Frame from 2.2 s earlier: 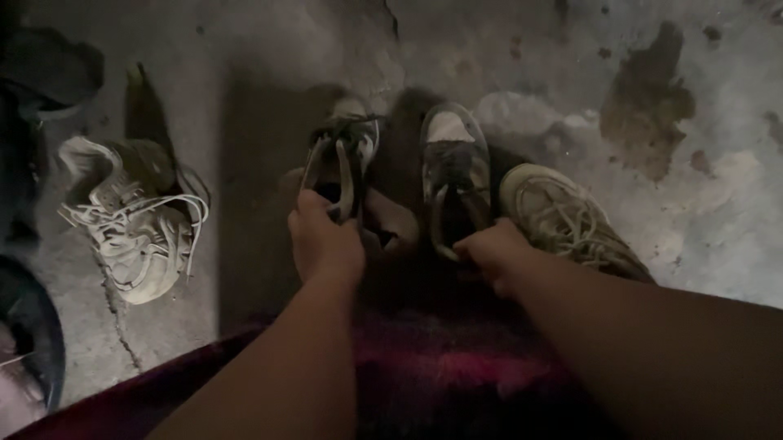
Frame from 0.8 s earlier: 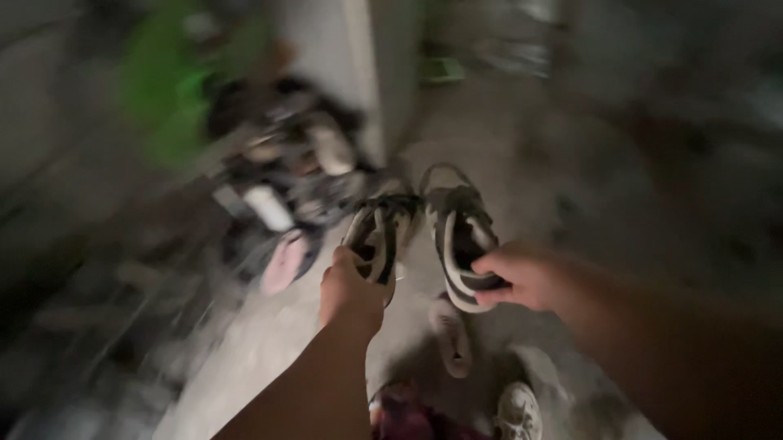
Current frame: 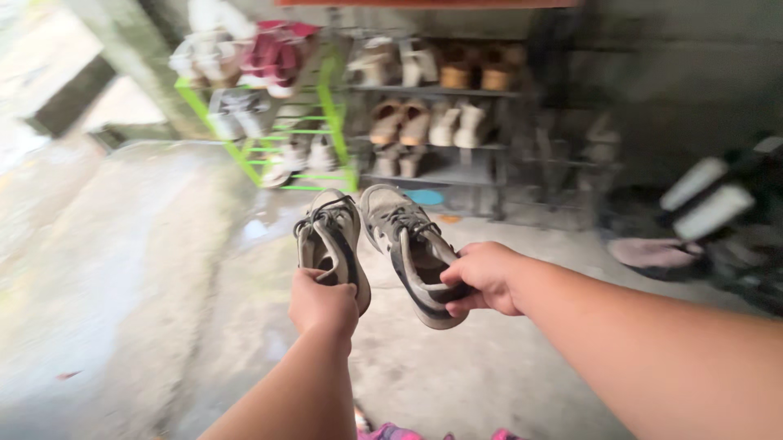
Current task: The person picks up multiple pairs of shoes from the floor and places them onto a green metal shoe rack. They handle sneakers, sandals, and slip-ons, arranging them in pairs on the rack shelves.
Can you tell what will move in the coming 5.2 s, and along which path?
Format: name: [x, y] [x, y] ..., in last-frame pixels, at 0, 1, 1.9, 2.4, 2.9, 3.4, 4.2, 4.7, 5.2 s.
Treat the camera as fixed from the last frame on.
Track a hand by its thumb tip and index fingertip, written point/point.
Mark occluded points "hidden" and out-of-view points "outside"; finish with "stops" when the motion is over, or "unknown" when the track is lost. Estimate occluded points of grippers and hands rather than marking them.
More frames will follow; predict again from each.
gray and black sneaker: [330, 242] [183, 182] [219, 95] [237, 98] hidden hidden hidden hidden hidden
gray and black sneaker: [410, 251] [242, 167] [265, 111] [267, 107] [275, 96] [275, 96] hidden hidden hidden
left hand: [351, 290]/[325, 280] [189, 211]/[175, 205] [226, 108]/[219, 104] [235, 108]/[234, 96] [249, 97]/[259, 95] [327, 136]/[342, 138] [472, 269]/[474, 268] [603, 331]/[601, 334] [674, 384]/[667, 381]
right hand: [445, 277]/[443, 271] [266, 181]/[268, 184] [270, 117]/[276, 116] [272, 106]/[280, 109] [293, 97]/[309, 108] [343, 156]/[359, 179] [467, 355]/[472, 372] [601, 424]/[594, 435] outside

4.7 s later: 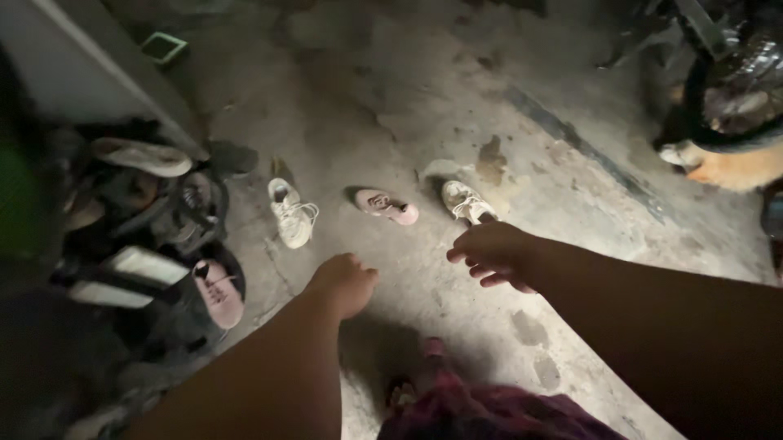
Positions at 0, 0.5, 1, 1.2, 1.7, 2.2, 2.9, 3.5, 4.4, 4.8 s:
chunky cream sneaker: [291, 213] [291, 213] [291, 213] [291, 213] [291, 213] [288, 174] [353, 182] [312, 175] outside outside
chunky cream sneaker: [469, 205] [469, 205] [469, 205] [469, 205] [469, 205] [507, 177] [458, 164] [389, 126] [314, 316] outside
left hand: [368, 283]/[368, 282] [368, 226]/[366, 230] [400, 177]/[399, 180] [412, 172]/[409, 175] [398, 166]/[389, 171] [328, 182]/[323, 188] [356, 158]/[350, 159] [302, 149]/[292, 151] outside outside
right hand: [454, 255]/[459, 255] [442, 188]/[447, 193] [459, 169]/[468, 171] [469, 174]/[478, 177] [480, 177]/[489, 180] [483, 188]/[512, 175] [454, 166]/[471, 161] [387, 123]/[399, 120] [319, 321]/[303, 304] outside

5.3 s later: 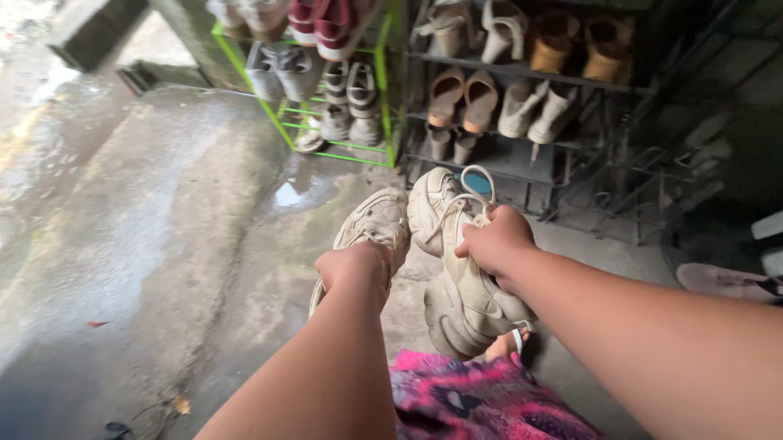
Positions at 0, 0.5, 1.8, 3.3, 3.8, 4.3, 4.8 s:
chunky cream sneaker: [365, 242] [443, 195] [474, 104] [493, 123] stops
chunky cream sneaker: [462, 263] [525, 204] [508, 109] [544, 125] stops
left hand: [382, 245]/[364, 255] [460, 200]/[435, 207] [473, 128]/[467, 97] [512, 187]/[508, 143] [551, 235]/[563, 204] [577, 318]/[588, 292] [620, 382]/[626, 360]
right hand: [466, 229]/[480, 221] [521, 208]/[532, 197] [492, 137]/[527, 100] [546, 208]/[596, 186] [560, 263]/[616, 269] [600, 416]/outside outside

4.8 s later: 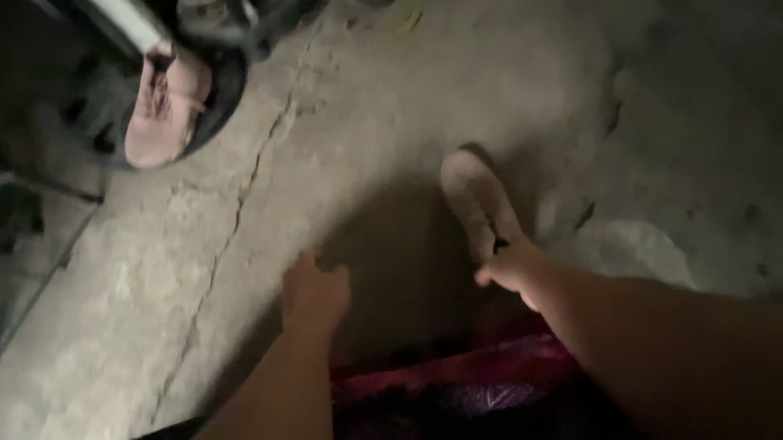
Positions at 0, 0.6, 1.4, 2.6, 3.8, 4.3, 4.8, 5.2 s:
pink knit sneaker: [481, 208] [384, 175] [254, 129] outside hidden hidden hidden outside
pink knit sneaker: [166, 106] [166, 106] [131, 122] hidden hidden hidden hidden hidden
left hand: [340, 265]/[310, 245] [215, 209]/[205, 206] [136, 157]/[131, 163] outside unknown
right hand: [480, 276]/[502, 239] [370, 211]/[400, 201] [276, 191]/[297, 166] outside unknown

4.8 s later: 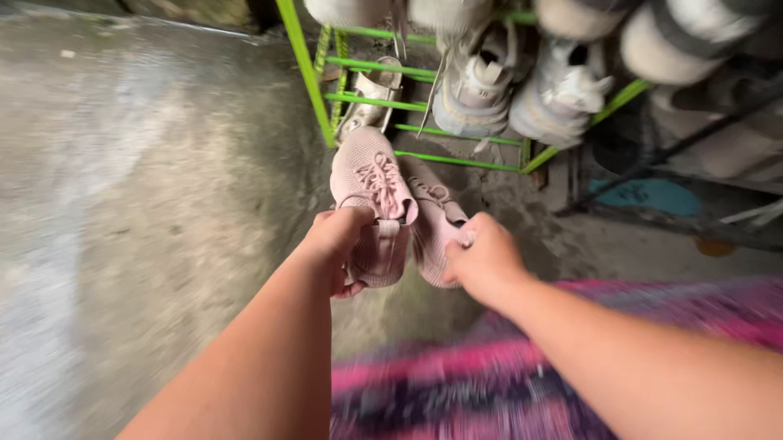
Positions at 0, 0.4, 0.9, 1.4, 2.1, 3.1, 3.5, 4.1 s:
pink knit sneaker: [434, 220] [443, 128] [451, 128] [489, 278] stops
pink knit sneaker: [373, 202] [400, 121] [395, 125] [419, 285] stops
left hand: [371, 217]/[361, 220] [397, 121]/[379, 118] [407, 165]/[387, 155] [330, 163]/[324, 147] [335, 212]/[224, 66] unknown
right hand: [449, 245]/[463, 242] [450, 156]/[466, 129] [438, 158]/[460, 136] [460, 168]/[471, 192] outside unknown

